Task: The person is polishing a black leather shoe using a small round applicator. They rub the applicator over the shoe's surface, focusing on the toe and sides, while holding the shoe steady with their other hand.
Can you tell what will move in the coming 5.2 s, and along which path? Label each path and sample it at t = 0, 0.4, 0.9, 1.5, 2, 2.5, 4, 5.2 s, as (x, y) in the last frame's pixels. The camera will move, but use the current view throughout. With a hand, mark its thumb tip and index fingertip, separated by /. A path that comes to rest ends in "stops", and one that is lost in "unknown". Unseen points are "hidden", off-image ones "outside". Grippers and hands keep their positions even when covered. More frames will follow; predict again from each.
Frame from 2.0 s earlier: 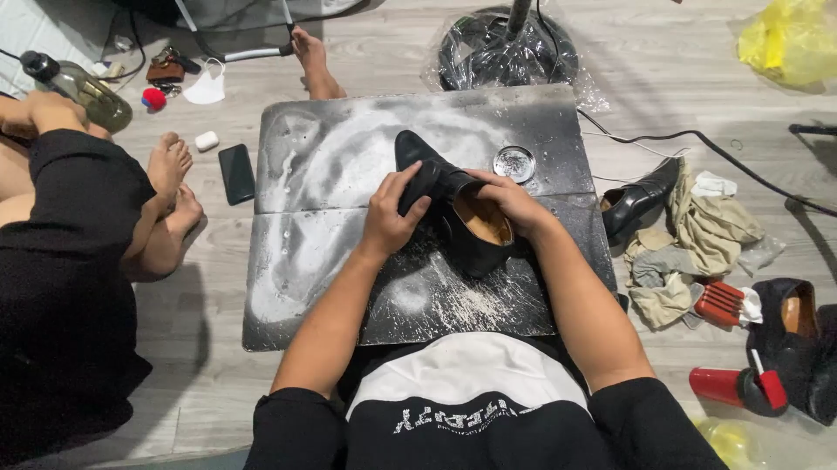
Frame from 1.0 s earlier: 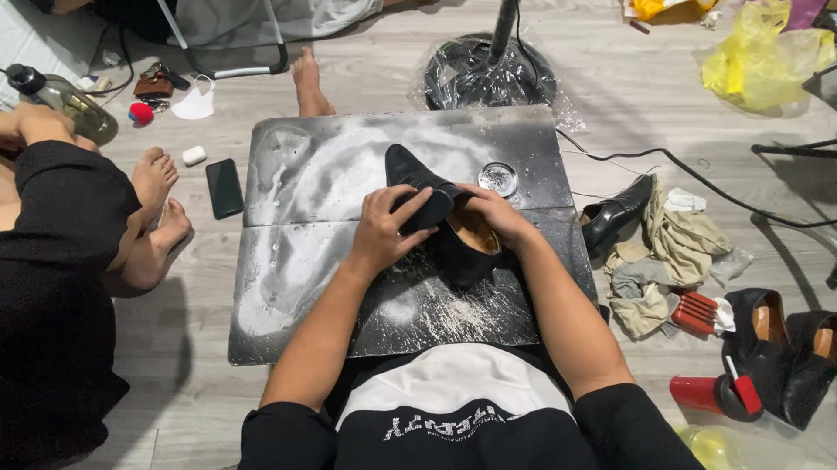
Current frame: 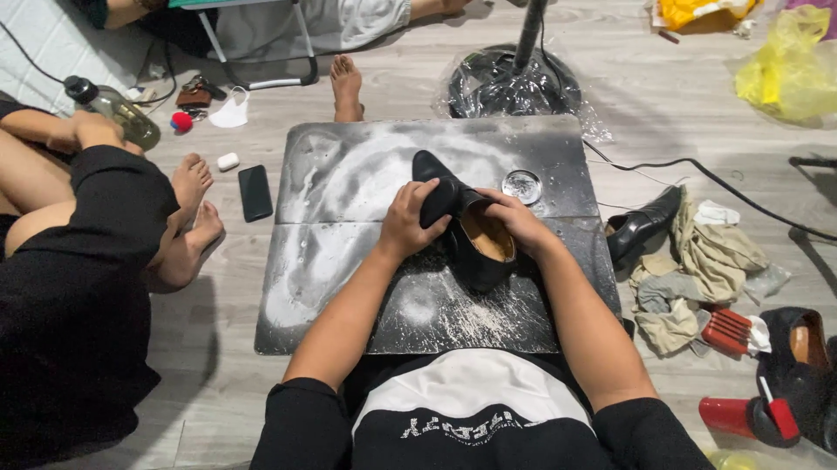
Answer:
black leather loafer: (466, 222) (462, 222) (462, 221) (459, 206) (457, 202) (463, 215) (460, 213) (455, 215)
black oval shoe brush: (438, 201) (434, 200) (435, 200) (459, 232) (460, 231) (434, 204) (442, 225) (414, 205)
left hand: (451, 216)/(438, 179) (443, 216)/(432, 178) (443, 214)/(436, 177) (463, 247)/(465, 210) (472, 251)/(463, 207) (451, 220)/(433, 181) (448, 235)/(451, 207) (438, 211)/(408, 183)

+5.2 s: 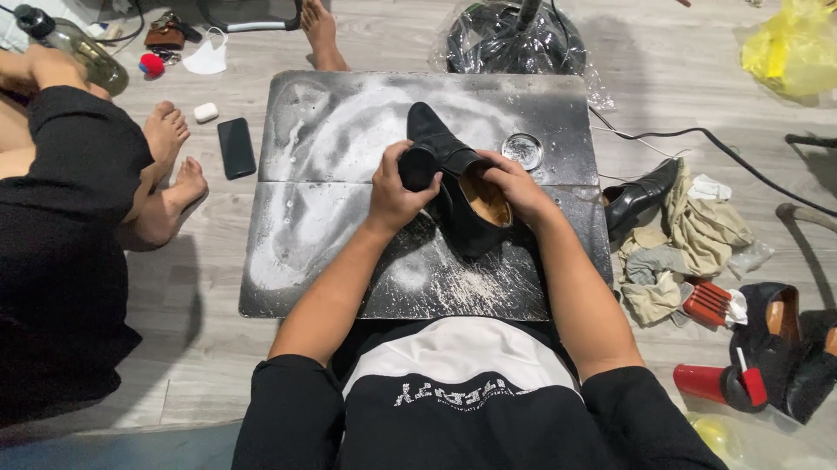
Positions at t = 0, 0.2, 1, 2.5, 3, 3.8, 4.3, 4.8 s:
black oval shoe brush: (417, 168) (422, 170) (420, 168) (410, 169) (413, 164) (430, 163) (431, 158) (427, 149)
left hand: (441, 177)/(412, 145) (447, 179)/(417, 150) (443, 178)/(418, 145) (437, 175)/(408, 146) (439, 171)/(410, 132) (447, 181)/(438, 141) (450, 179)/(442, 144) (437, 162)/(430, 134)
right hand: (486, 182)/(473, 159) (482, 180)/(469, 156) (479, 178)/(467, 154) (482, 185)/(468, 160) (483, 184)/(469, 160) (492, 182)/(486, 184) (491, 184)/(480, 185) (489, 181)/(479, 182)

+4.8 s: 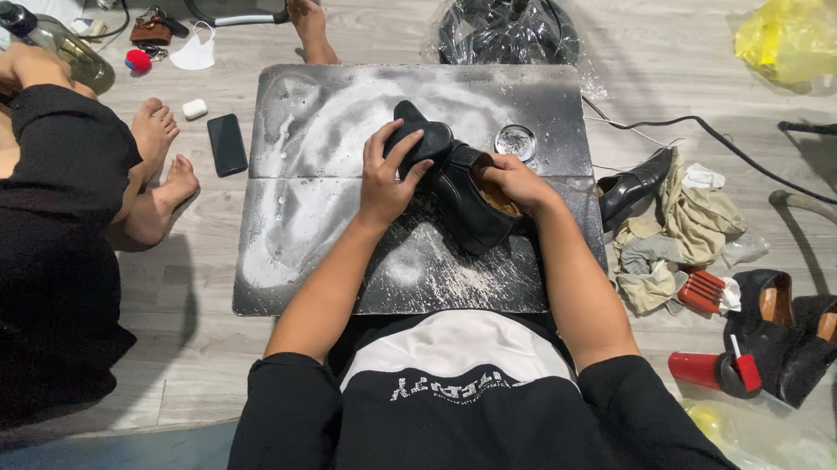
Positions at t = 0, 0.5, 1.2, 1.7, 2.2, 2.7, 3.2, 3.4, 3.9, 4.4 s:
black oval shoe brush: (420, 145) (424, 152) (416, 147) (411, 145) (426, 146) (438, 142) (439, 138) (439, 137) (436, 136) (414, 145)
left hand: (431, 158)/(422, 129) (437, 170)/(427, 135) (438, 171)/(417, 126) (434, 166)/(408, 126) (408, 165)/(411, 124) (428, 164)/(422, 142) (435, 166)/(427, 139) (426, 157)/(426, 133) (415, 153)/(422, 131) (394, 158)/(397, 136)

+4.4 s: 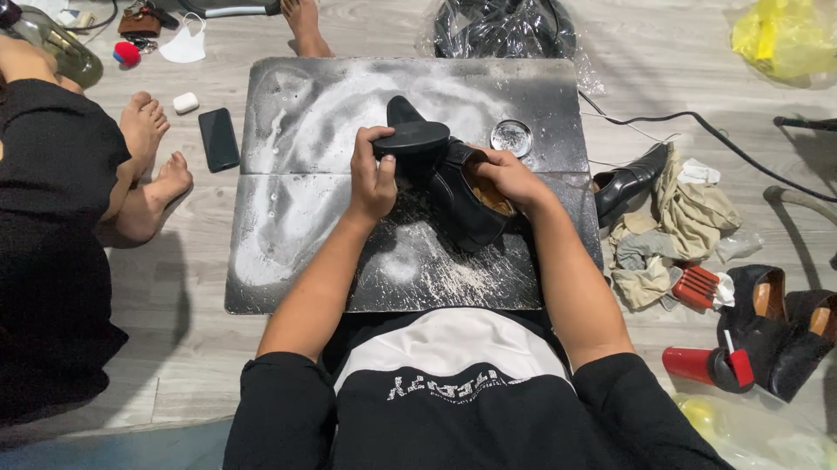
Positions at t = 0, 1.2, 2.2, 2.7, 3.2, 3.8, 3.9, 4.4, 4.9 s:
black leather loafer: (452, 179) (455, 176) (445, 178) (437, 188) (428, 177) (428, 174) (427, 174) (428, 192) (426, 196)
black oval shoe brush: (412, 140) (409, 126) (453, 177) (472, 160) (462, 148) (459, 150) (457, 152) (454, 151) (462, 147)
left hand: (392, 152)/(394, 130) (415, 141)/(392, 124) (454, 208)/(446, 160) (458, 199)/(444, 141) (426, 166)/(411, 131) (423, 165)/(416, 134) (421, 169)/(414, 134) (425, 189)/(420, 136) (427, 191)/(421, 136)
right hand: (480, 172)/(463, 165) (480, 168)/(466, 162) (476, 197)/(449, 149) (498, 158)/(468, 136) (465, 166)/(469, 138) (464, 170)/(464, 132) (461, 170)/(464, 130) (456, 167)/(463, 132) (461, 163)/(464, 131)

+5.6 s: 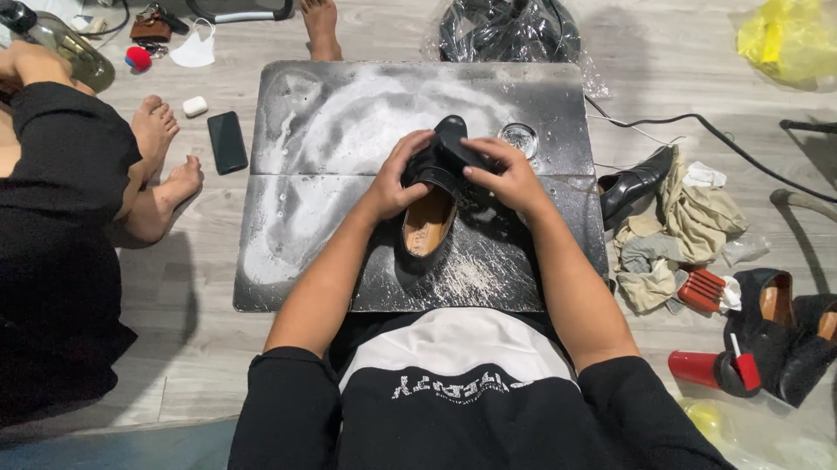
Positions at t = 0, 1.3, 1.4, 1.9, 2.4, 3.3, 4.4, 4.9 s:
left hand: (434, 190)/(434, 133) (429, 193)/(440, 149) (432, 193)/(441, 143) (428, 194)/(439, 153) (431, 192)/(441, 143) (429, 195)/(436, 151) stops

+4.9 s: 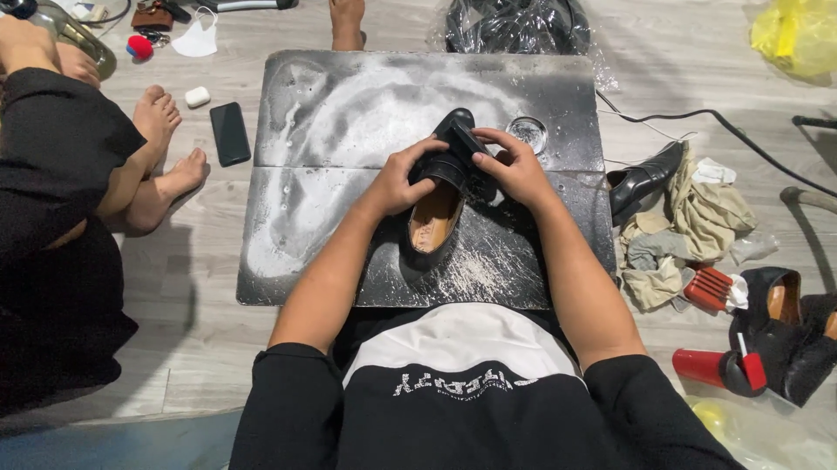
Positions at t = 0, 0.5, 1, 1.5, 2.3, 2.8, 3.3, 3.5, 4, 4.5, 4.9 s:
left hand: (431, 185)/(444, 148) (434, 184)/(441, 131) (429, 186)/(444, 148) (430, 186)/(445, 151) (432, 186)/(444, 142) (432, 188)/(445, 139) (434, 188)/(446, 144) (431, 186)/(445, 150) (433, 186)/(439, 132) (432, 188)/(444, 140) (433, 186)/(442, 138)

